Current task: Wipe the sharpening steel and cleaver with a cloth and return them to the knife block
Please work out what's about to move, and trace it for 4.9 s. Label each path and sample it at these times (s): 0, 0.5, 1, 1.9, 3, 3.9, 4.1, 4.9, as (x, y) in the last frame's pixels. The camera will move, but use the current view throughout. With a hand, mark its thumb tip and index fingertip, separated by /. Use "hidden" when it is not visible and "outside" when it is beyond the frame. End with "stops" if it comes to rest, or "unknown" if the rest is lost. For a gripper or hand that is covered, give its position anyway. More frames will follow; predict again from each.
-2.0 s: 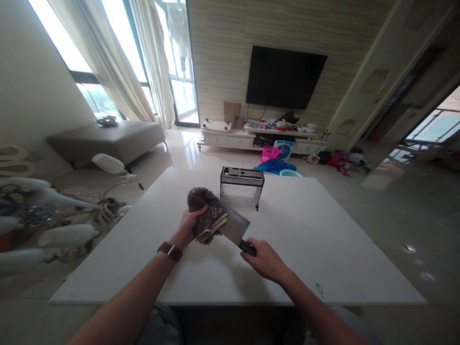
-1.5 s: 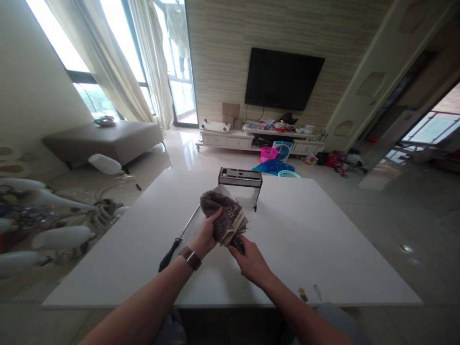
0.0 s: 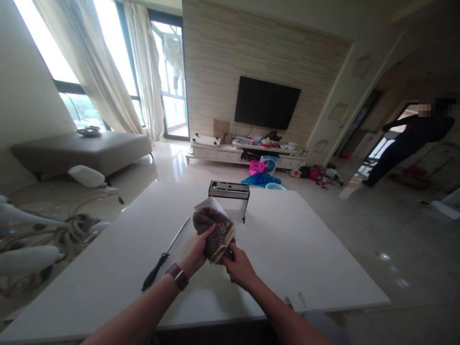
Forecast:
brown patterned cloth: (215, 233) (200, 221) (205, 223) (215, 229) hidden (188, 216) stops
black-handled cleaver: (224, 244) (220, 236) (224, 239) (227, 253) (210, 240) (216, 239) (220, 232) (214, 239)
left hand: (216, 226)/(215, 223) (202, 215)/(202, 212) unknown
right hand: (221, 257)/(221, 256) (221, 260)/(225, 265) (221, 261)/(225, 265) (222, 260)/(222, 262) (220, 271)/(224, 275) (222, 268)/(226, 272) (222, 262)/(225, 267) (217, 269)/(220, 271)

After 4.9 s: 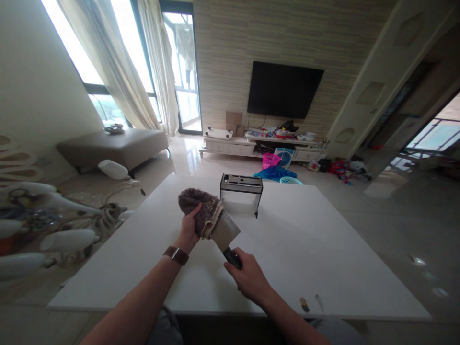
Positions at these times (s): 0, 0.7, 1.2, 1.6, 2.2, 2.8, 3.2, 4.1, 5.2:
brown patterned cloth: (201, 211) (232, 229) (221, 221) (220, 220) (223, 220) (229, 225) (230, 230) (230, 229) (193, 209)
black-handled cleaver: (225, 233) (234, 206) (238, 225) (236, 237) (237, 254) (232, 202) (233, 201) (232, 198) (218, 230)
left hand: (203, 205)/(205, 203) (236, 225)/(232, 220) (223, 216)/(219, 212) (222, 217)/(219, 213) (226, 222)/(223, 215) (232, 224)/(229, 216) (234, 228)/(228, 218) (236, 228)/(229, 218) (198, 203)/(199, 201)
right hand: (227, 264)/(230, 266) (236, 254)/(236, 252) (231, 258)/(233, 259) (231, 263)/(234, 263) (229, 262)/(234, 261) (230, 257)/(231, 255) (232, 260)/(232, 257) (229, 261)/(229, 257) (222, 259)/(222, 255)

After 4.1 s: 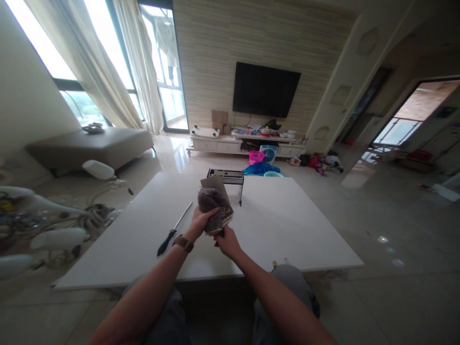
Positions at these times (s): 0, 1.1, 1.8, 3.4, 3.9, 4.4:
brown patterned cloth: (214, 210) (183, 197) (202, 201) (181, 194) stops
black-handled cleaver: (216, 187) (205, 212) (200, 186) (207, 205) stops
left hand: (219, 208)/(214, 202) (187, 192)/(188, 191) (203, 196)/(205, 195) (186, 191)/(191, 188) unknown
right hand: (215, 235)/(215, 233) (209, 234)/(209, 231) (209, 221)/(209, 217) (210, 226)/(212, 226) (211, 228)/(212, 226) (220, 224)/(222, 223)

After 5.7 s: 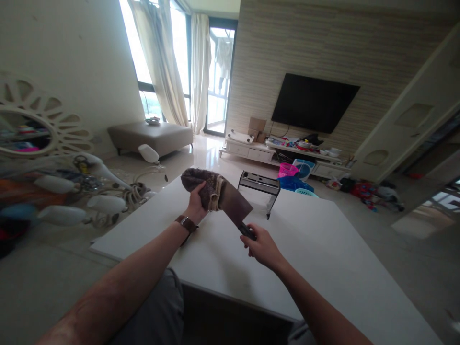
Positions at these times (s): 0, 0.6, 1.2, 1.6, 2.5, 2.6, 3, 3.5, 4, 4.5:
brown patterned cloth: (203, 188) (231, 203) (226, 200) (211, 192) (204, 188) (202, 188) (220, 205) (253, 260) (250, 255) (250, 255)
black-handled cleaver: (236, 206) (256, 191) (244, 207) (237, 204) (236, 210) (236, 204) (264, 187) (275, 187) (281, 186) (281, 180)
left hand: (205, 182)/(209, 179) (215, 185)/(237, 189) (227, 193)/(232, 191) (212, 184)/(218, 183) unknown
right hand: (242, 236)/(243, 236) (260, 219)/(262, 217) (248, 225)/(252, 225) (250, 224)/(252, 227) (248, 227)/(250, 229) (252, 224)/(255, 226) (271, 210)/(275, 215) (281, 208)/(284, 215) (287, 210)/(289, 214) (289, 208)/(293, 209)

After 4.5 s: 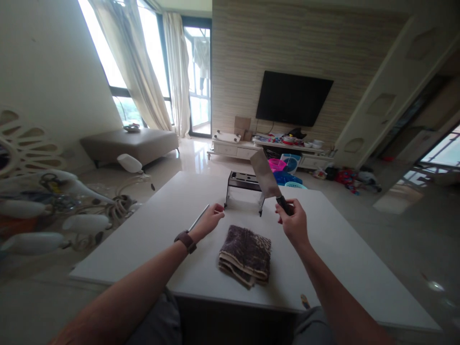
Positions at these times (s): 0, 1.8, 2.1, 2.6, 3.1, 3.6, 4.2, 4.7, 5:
black-handled cleaver: (266, 177) (273, 164) (265, 169) (263, 170) (262, 176) stops
black-handled sharpening steel: (195, 222) (178, 205) (180, 199) (186, 195) (183, 190) (179, 189) (194, 200) (260, 206) (308, 209)
left hand: (224, 215)/(224, 212) (194, 206)/(194, 204) (202, 202)/(202, 197) (215, 204)/(214, 193) (216, 201)/(213, 191) (216, 201)/(213, 194) (225, 208)/(222, 198) (241, 219)/(240, 212) (248, 208)/(240, 201)
right hand: (276, 204)/(281, 204) (280, 142)/(281, 148) (272, 144)/(273, 152) (273, 143)/(274, 153) unknown

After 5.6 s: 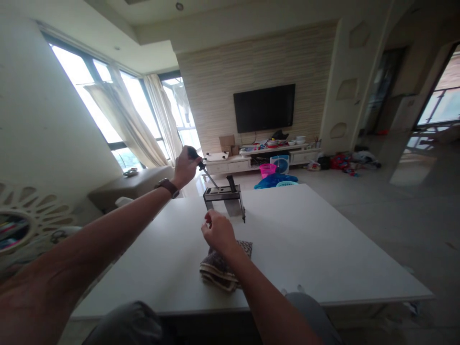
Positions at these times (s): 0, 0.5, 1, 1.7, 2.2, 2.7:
black-handled sharpening steel: (205, 170) (216, 166) (217, 167) (215, 170) (218, 170) (222, 186)
left hand: (200, 159)/(197, 153) (212, 153)/(210, 147) (213, 154)/(211, 149) (211, 156)/(209, 148) (216, 160)/(212, 152) (224, 183)/(221, 176)
right hand: (205, 224)/(205, 221) (212, 220)/(212, 218) (211, 221)/(210, 221) (206, 225)/(206, 224) (199, 230)/(199, 229) (200, 233)/(200, 232)

